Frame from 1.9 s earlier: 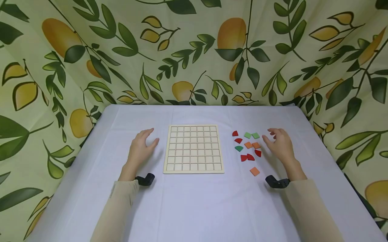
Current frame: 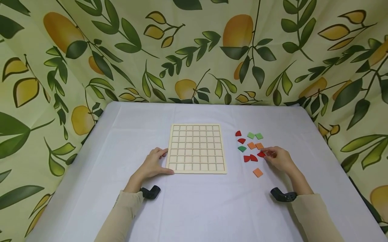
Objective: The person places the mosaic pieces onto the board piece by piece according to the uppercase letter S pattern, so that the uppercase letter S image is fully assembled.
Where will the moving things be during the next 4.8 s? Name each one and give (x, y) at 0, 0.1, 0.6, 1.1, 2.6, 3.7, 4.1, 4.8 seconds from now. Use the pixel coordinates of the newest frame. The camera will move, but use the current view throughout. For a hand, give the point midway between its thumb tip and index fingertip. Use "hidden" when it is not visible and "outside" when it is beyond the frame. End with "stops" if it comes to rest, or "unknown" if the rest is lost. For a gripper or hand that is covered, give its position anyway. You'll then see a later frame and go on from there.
red quarter-circle tile: (261, 155) (261, 155) (261, 153) (262, 152) (256, 148) (232, 138) (225, 137) (217, 135)
left hand: (172, 161) (172, 161) (178, 163) (179, 163) (178, 163) (181, 164) stops
right hand: (266, 156) (266, 156) (265, 155) (265, 155) (259, 149) (234, 139) (227, 137) (219, 136)

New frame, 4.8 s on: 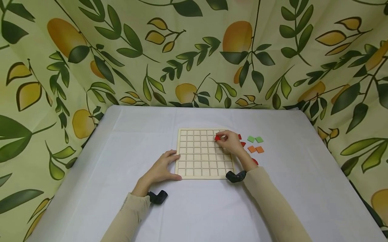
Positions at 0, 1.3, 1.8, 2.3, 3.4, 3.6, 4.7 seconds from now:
red quarter-circle tile: (218, 138) (209, 138) stops
right hand: (219, 139) (211, 138) (212, 137) (212, 138) (215, 138) (217, 139) (236, 142)

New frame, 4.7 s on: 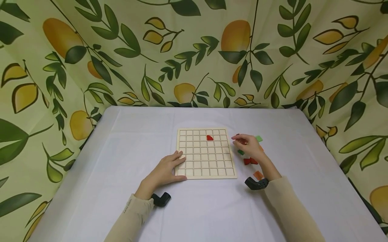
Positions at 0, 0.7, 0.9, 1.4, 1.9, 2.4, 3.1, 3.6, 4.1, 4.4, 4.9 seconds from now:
orange square tile: (259, 149) (259, 149) (259, 149) (259, 149) (259, 149) (259, 149) (260, 148) (259, 147) (256, 147) (253, 146) (247, 146)
right hand: (236, 141) (254, 147) (257, 148) (263, 147) (266, 148) (265, 149) (265, 149) (265, 148) (262, 148) (259, 147) (252, 147)

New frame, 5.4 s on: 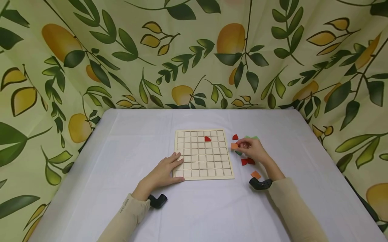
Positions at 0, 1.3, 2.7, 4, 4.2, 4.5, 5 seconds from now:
orange square tile: (234, 147) (216, 142) (202, 138) stops
right hand: (239, 148) (220, 143) (205, 139) (205, 140) (205, 140) (207, 139) (213, 139)

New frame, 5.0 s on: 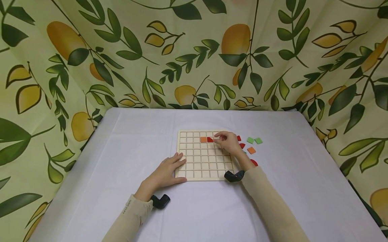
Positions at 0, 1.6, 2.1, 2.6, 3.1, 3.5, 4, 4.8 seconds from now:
right hand: (216, 139) (232, 139) (235, 138) (238, 138) stops

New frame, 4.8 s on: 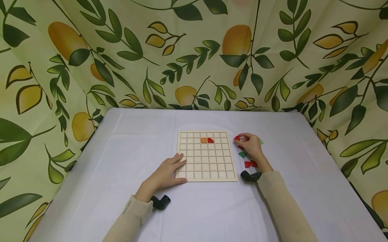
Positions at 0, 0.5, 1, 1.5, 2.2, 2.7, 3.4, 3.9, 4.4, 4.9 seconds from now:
red quarter-circle tile: (237, 138) (235, 138) (231, 137) (227, 136) (222, 137) (218, 138) (214, 137) (211, 137) (207, 138) (205, 139)
right hand: (240, 139) (238, 138) (234, 138) (229, 137) (224, 138) (219, 138) (215, 139) (212, 138) (209, 139) (206, 139)

